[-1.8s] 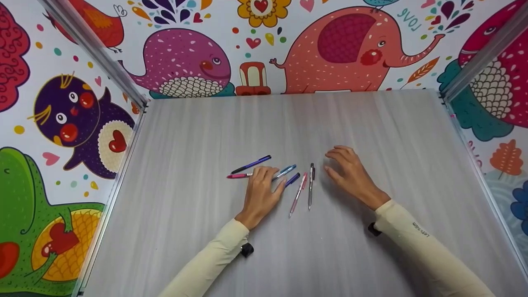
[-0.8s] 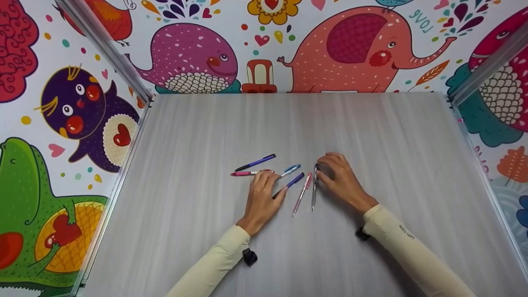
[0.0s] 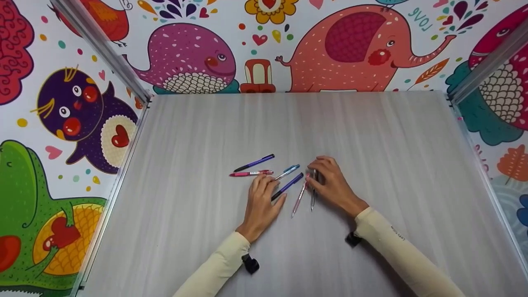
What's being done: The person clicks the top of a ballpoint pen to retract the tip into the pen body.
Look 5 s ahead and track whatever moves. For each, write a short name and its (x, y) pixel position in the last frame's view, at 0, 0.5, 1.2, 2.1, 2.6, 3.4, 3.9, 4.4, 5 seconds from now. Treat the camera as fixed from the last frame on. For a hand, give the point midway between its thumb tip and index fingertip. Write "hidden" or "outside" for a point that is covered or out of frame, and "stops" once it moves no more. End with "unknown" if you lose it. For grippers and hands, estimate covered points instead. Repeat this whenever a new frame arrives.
blue pen with black grip: (287, 186) (287, 186) (287, 186) (288, 185) (288, 182) (307, 176) (307, 179) (309, 178) (315, 183)
left hand: (283, 193) (280, 196) (279, 198) (279, 197) (281, 193) (301, 190) (302, 193) (305, 192) (312, 192)
right hand: (307, 178) (304, 180) (301, 181) (301, 181) (301, 175) (314, 169) (312, 172) (315, 173) (317, 171)

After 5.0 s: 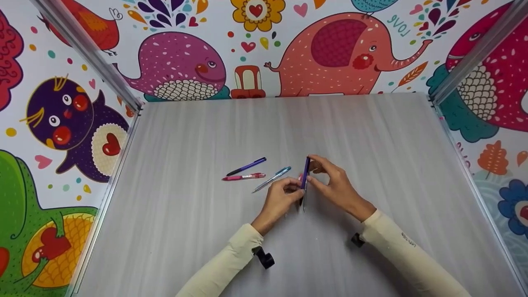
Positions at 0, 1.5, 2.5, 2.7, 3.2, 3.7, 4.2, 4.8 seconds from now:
left hand: (304, 192) (306, 197) (305, 200) (303, 199) (296, 194) (293, 189) (290, 183) (291, 179)
right hand: (307, 171) (304, 176) (313, 173) (315, 174) (317, 177) (321, 181) stops

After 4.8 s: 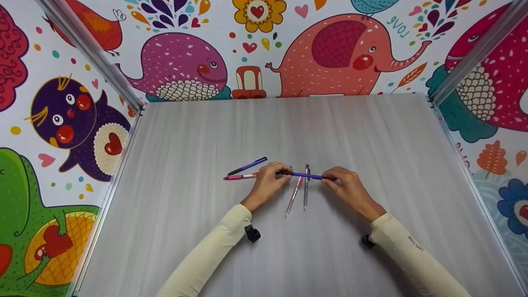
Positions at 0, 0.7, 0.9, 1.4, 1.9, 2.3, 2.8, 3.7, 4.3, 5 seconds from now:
blue pen with black grip: (305, 176) (311, 170) (312, 168) (315, 167) (315, 164) (312, 163) (310, 163) (303, 163) stops
left hand: (291, 178) (295, 172) (296, 171) (299, 169) (298, 165) (296, 163) (295, 176) (301, 197) (298, 204) (297, 208)
right hand: (322, 183) (327, 178) (328, 177) (330, 174) (329, 171) (329, 169) (322, 173) (309, 183) (307, 183) (302, 182)

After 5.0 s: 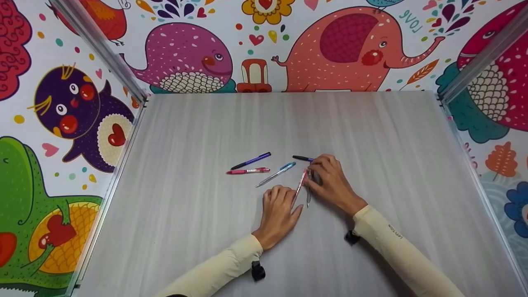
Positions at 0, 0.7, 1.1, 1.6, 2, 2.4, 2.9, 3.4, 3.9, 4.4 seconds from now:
clear pen with pink top: (299, 188) (299, 188) (298, 188) (300, 182) (306, 177) (309, 181) stops
left hand: (300, 204) (299, 202) (295, 199) (296, 193) (300, 191) (307, 196) (310, 199) (310, 197) (312, 195) (311, 192)

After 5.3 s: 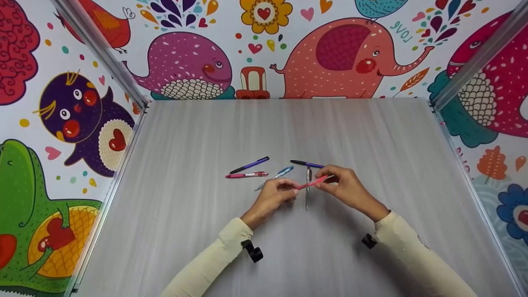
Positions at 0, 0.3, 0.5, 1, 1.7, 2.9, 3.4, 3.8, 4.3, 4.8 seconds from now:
clear pen with pink top: (309, 185) (308, 188) (308, 189) (313, 188) (329, 188) (339, 185) (357, 192) stops
left hand: (299, 194) (298, 193) (299, 192) (296, 192) (290, 192) (292, 194) (300, 194) (306, 195) stops
right hand: (315, 186) (315, 193) (317, 196) (325, 195) (339, 196) (348, 193) (337, 187) (327, 183) (319, 178) (314, 178)

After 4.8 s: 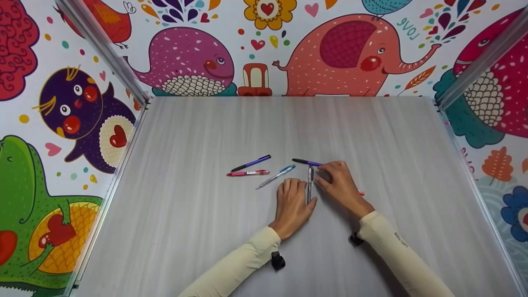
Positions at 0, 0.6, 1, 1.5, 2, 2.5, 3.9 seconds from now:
left hand: (311, 195) (309, 196) (305, 193) (300, 189) (302, 190) (308, 197) (308, 204)

